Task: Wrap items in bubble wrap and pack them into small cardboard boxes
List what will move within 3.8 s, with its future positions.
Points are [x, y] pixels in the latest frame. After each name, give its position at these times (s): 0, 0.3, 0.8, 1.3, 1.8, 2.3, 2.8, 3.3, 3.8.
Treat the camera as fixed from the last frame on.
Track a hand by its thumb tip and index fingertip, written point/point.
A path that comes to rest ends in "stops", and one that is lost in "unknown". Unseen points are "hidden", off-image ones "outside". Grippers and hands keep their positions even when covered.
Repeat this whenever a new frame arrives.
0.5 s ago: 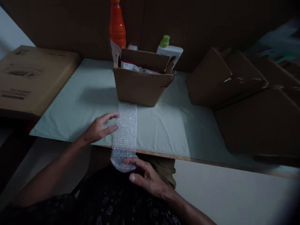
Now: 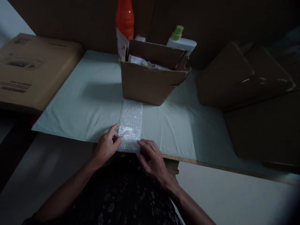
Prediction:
clear bubble wrap strip: [130, 126] [130, 125] [128, 122] [129, 125] [129, 121] [129, 132] [131, 142] [128, 143] [127, 134]
left hand: [121, 136]/[121, 125] [119, 140]/[121, 131] [120, 137]/[123, 130] [123, 135]/[124, 128] [120, 127]/[118, 119] [128, 136]/[129, 133] [130, 138]/[132, 138] [129, 137]/[128, 135] [128, 137]/[125, 130]
right hand: [138, 152]/[136, 139] [132, 148]/[128, 145] [132, 144]/[128, 138] [135, 133]/[132, 132] [133, 133]/[132, 127] [129, 139]/[130, 140] [140, 136]/[138, 132] [135, 142]/[132, 139] [131, 144]/[131, 135]

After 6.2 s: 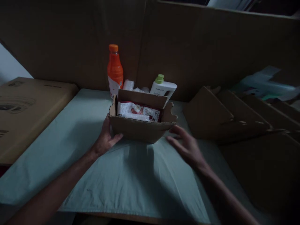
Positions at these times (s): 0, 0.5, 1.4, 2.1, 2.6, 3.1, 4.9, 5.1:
clear bubble wrap strip: [137, 117] [159, 129] [117, 121] hidden hidden hidden hidden hidden
small cardboard box with red-and-white packet: hidden [166, 131] [123, 121] [27, 95] [35, 85] [40, 78] stops
right hand: [168, 135]/[168, 127] [176, 148]/[179, 141] [132, 137]/[135, 129] [70, 102]/[71, 81] [93, 129]/[87, 121] [93, 130]/[87, 124] [88, 194]/[86, 177] [88, 194]/[86, 177]

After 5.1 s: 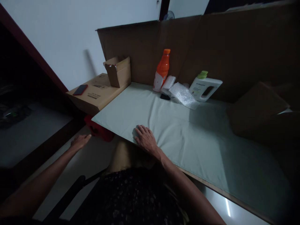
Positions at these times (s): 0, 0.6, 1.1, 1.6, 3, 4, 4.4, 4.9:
small cardboard box with white carton: [257, 110] [257, 110] [264, 115] [261, 119] [250, 148] [179, 113] [181, 117] [172, 107]
clear bubble wrap strips: [168, 84] [168, 84] [168, 84] [168, 84] [168, 84] [168, 84] [172, 84] [229, 110]
left hand: [89, 135]/[86, 137] [148, 126]/[147, 121] [145, 132]/[146, 125] [146, 132]/[147, 126] [210, 133]/[206, 119] [160, 115]/[158, 111] [158, 119]/[157, 116] [158, 117]/[156, 112]
right hand: [134, 137]/[134, 129] [137, 154]/[137, 142] [259, 124]/[268, 116] [261, 113]/[268, 119] [252, 169]/[259, 166] [193, 92]/[191, 93] [181, 80]/[179, 80] [221, 125]/[222, 128]

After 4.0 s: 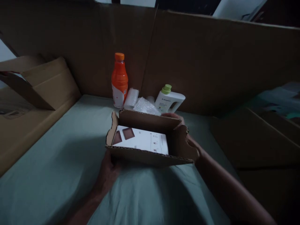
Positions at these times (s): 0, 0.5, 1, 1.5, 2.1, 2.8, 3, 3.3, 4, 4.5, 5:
small cardboard box with white carton: [148, 142] [150, 148] [138, 139] [140, 145] [136, 142] stops
clear bubble wrap strips: [132, 98] [133, 97] [203, 144] [196, 157] [183, 159] [180, 215] [178, 201] [178, 195] outside outside outside
left hand: [121, 158]/[119, 145] [121, 159]/[119, 150] [119, 160]/[116, 147] [117, 158]/[112, 152] [113, 152]/[104, 137] [106, 152]/[101, 139] [103, 161]/[99, 146] outside/[136, 224] outside/[162, 218] outside outside/[156, 223]
right hand: [159, 111]/[156, 111] [142, 92]/[141, 91] [199, 166]/[199, 167] [165, 170]/[168, 152] [179, 150]/[183, 150] [192, 202]/[188, 193] [182, 195]/[178, 183] [185, 180]/[179, 177] outside outside [184, 188]/[181, 186]

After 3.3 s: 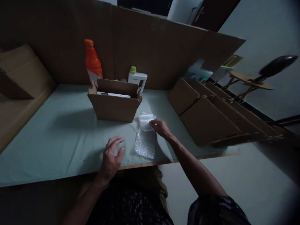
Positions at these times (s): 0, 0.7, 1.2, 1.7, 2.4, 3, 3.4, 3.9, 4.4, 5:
clear bubble wrap strips: [146, 128] [142, 145] [144, 150] [148, 148] [145, 147] [147, 143] [148, 135] [149, 135] [149, 135] [147, 139]
left hand: [120, 146]/[123, 140] [141, 149]/[138, 138] [140, 155]/[139, 141] [143, 159]/[136, 145] [138, 160]/[137, 153] [143, 159]/[140, 153] [132, 156]/[128, 141] [140, 145]/[138, 134] [141, 151]/[144, 142] [143, 153]/[143, 144]
right hand: [151, 123]/[149, 124] [147, 149]/[145, 143] [147, 140]/[144, 141] [150, 126]/[149, 127] [145, 129]/[145, 128] [152, 164]/[146, 158] [154, 153]/[149, 153] [159, 151]/[161, 142] [151, 151]/[148, 149] [150, 155]/[147, 150]

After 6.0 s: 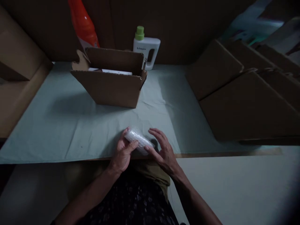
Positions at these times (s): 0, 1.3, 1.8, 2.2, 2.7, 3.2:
small cardboard box with white carton: [112, 80] [112, 104] [111, 104] [111, 105] [113, 104] [113, 108]
clear bubble wrap strips: [139, 141] [137, 91] [143, 97] [142, 100] [140, 104] [139, 98]
left hand: [138, 139]/[131, 127] [103, 116]/[116, 112] [104, 116]/[114, 112] [103, 117]/[114, 113] [105, 116]/[115, 111] [93, 135]/[74, 116]
right hand: [145, 146]/[145, 134] [144, 84]/[147, 89] [139, 88]/[140, 85] unknown

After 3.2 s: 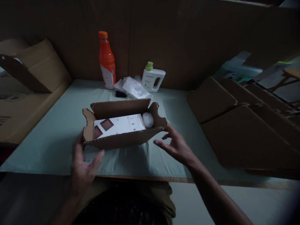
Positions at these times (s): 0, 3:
small cardboard box with white carton: [124, 126] outside
left hand: [103, 150]/[91, 131] [20, 124]/outside
right hand: [155, 138]/[156, 124] [135, 153]/[133, 151]

